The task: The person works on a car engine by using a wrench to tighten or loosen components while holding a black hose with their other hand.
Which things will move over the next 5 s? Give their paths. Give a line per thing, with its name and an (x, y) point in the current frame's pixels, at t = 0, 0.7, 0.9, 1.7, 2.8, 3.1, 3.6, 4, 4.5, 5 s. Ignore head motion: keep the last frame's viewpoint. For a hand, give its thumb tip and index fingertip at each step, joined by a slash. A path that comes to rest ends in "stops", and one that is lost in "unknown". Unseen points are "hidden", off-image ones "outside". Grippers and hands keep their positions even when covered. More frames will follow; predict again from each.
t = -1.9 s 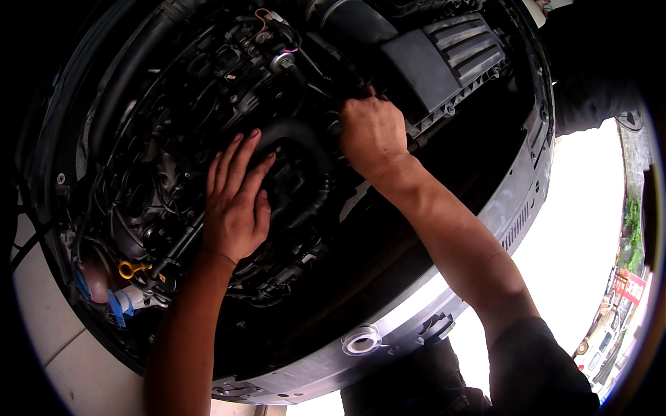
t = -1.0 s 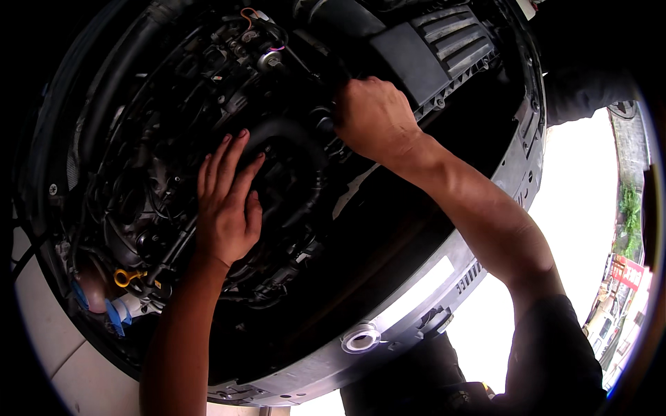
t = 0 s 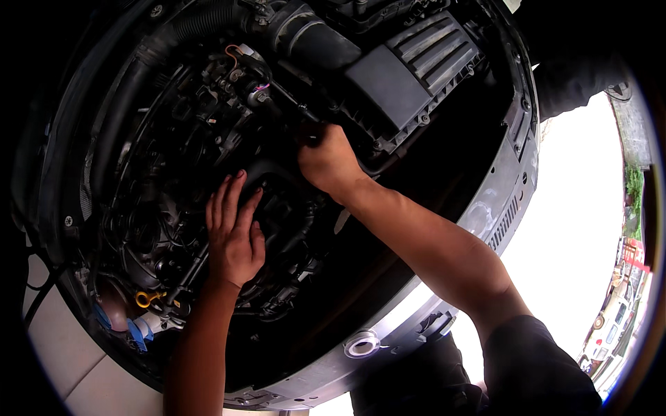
metal wrench: (293, 129) (290, 127) (292, 127) (300, 129) (295, 114) (290, 117) (297, 110) (311, 126) (287, 131) (283, 118)
left hand: (251, 225)/(257, 189) (251, 225)/(256, 190) (249, 228)/(255, 192) (247, 225)/(252, 190) (261, 185)/(237, 161) (250, 222)/(230, 181) (200, 227)/(174, 219) (196, 226)/(174, 214) (199, 229)/(179, 214) (204, 230)/(182, 213)
right hand: (299, 150)/(294, 148) (293, 149)/(292, 150) (286, 149)/(288, 151) (318, 146)/(321, 147) (310, 129)/(315, 119) (300, 135)/(310, 127) (323, 118)/(323, 119) (329, 139)/(330, 144) (296, 145)/(299, 157) (288, 134)/(291, 140)

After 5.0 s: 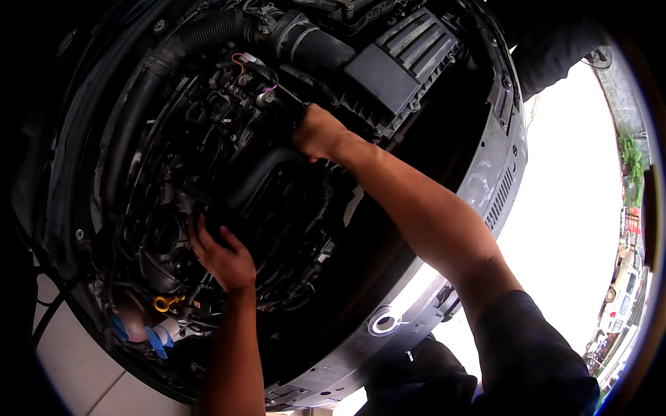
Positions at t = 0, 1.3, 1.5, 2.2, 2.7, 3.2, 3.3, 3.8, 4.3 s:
metal wrench: (288, 118) (295, 111) (297, 114) (293, 130) (289, 126) (285, 112) (286, 111) hidden hidden
right hand: (295, 131)/(297, 137) (311, 123)/(314, 122) (325, 129)/(323, 129) (306, 151)/(304, 146) (297, 150)/(298, 145) (292, 141)/(288, 129) (289, 142)/(291, 124) (278, 139)/(297, 120) (287, 131)/(289, 117)

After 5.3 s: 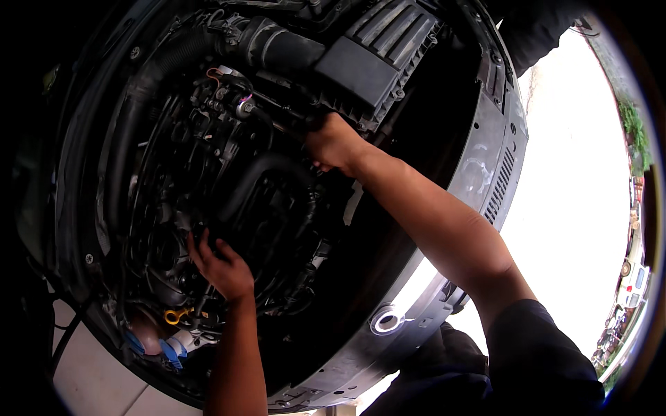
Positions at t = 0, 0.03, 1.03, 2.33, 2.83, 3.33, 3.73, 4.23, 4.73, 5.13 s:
metal wrench: (292, 134) (291, 134) hidden (285, 113) (310, 123) (279, 131) (265, 118) (282, 133) (274, 134) (292, 119)
right hand: (300, 139)/(303, 151) (298, 138)/(301, 151) (279, 146)/(285, 149) (312, 121)/(308, 116) (326, 139)/(325, 132) (284, 142)/(293, 142) (275, 154)/(283, 150) (289, 148)/(291, 146) (284, 157)/(289, 152) (312, 135)/(316, 126)

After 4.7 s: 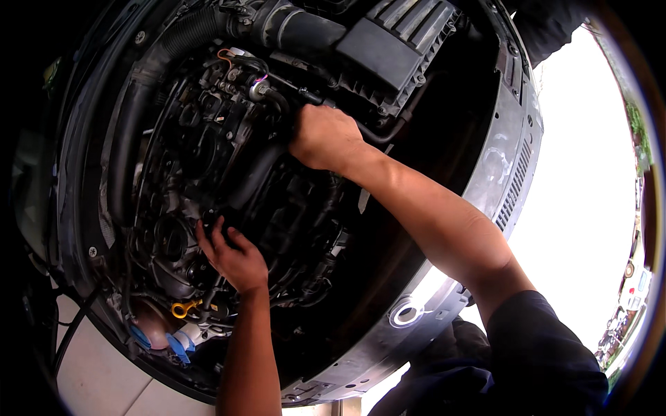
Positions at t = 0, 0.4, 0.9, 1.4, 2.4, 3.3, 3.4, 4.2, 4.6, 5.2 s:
metal wrench: (289, 116) (308, 101) (312, 109) (295, 114) (299, 109) (302, 103) (310, 111) (299, 109) (298, 108) (295, 105)
right hand: (299, 140)/(305, 136) (329, 118)/(333, 109) (337, 127)/(330, 114) (306, 148)/(302, 123) (315, 129)/(312, 123) (334, 115)/(333, 113) (338, 124)/(340, 123) (308, 122)/(309, 120) (282, 111)/(286, 107) (305, 112)/(309, 118)

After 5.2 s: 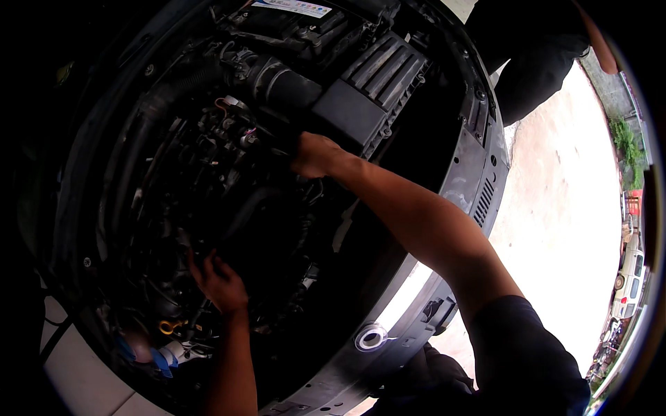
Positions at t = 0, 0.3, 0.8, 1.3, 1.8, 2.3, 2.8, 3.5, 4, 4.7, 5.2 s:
metal wrench: (281, 152) (301, 155) (292, 156) hidden hidden hidden (330, 173) (299, 159) (297, 155) (317, 160) (307, 158)
right hand: (290, 159)/(293, 164) (310, 164)/(310, 163) (304, 169)/(304, 169) (295, 178)/(298, 168) (307, 217)/(309, 200) (292, 219)/(290, 199) (343, 195)/(335, 180) (295, 172)/(291, 162) (294, 170)/(290, 161) (326, 176)/(327, 174) (312, 183)/(305, 165)

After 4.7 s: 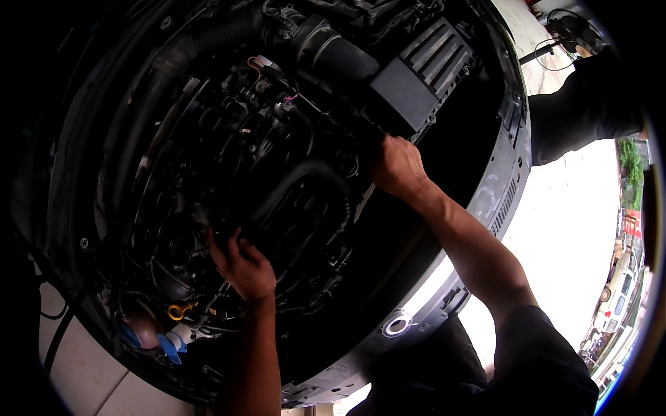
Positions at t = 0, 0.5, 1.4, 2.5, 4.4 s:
metal wrench: (352, 137) (341, 134) (332, 139) (325, 141) (343, 138)
right hand: (361, 155)/(361, 153) (345, 161)/(338, 141) (334, 168)/(325, 149) (341, 165)/(328, 145) (366, 156)/(366, 148)

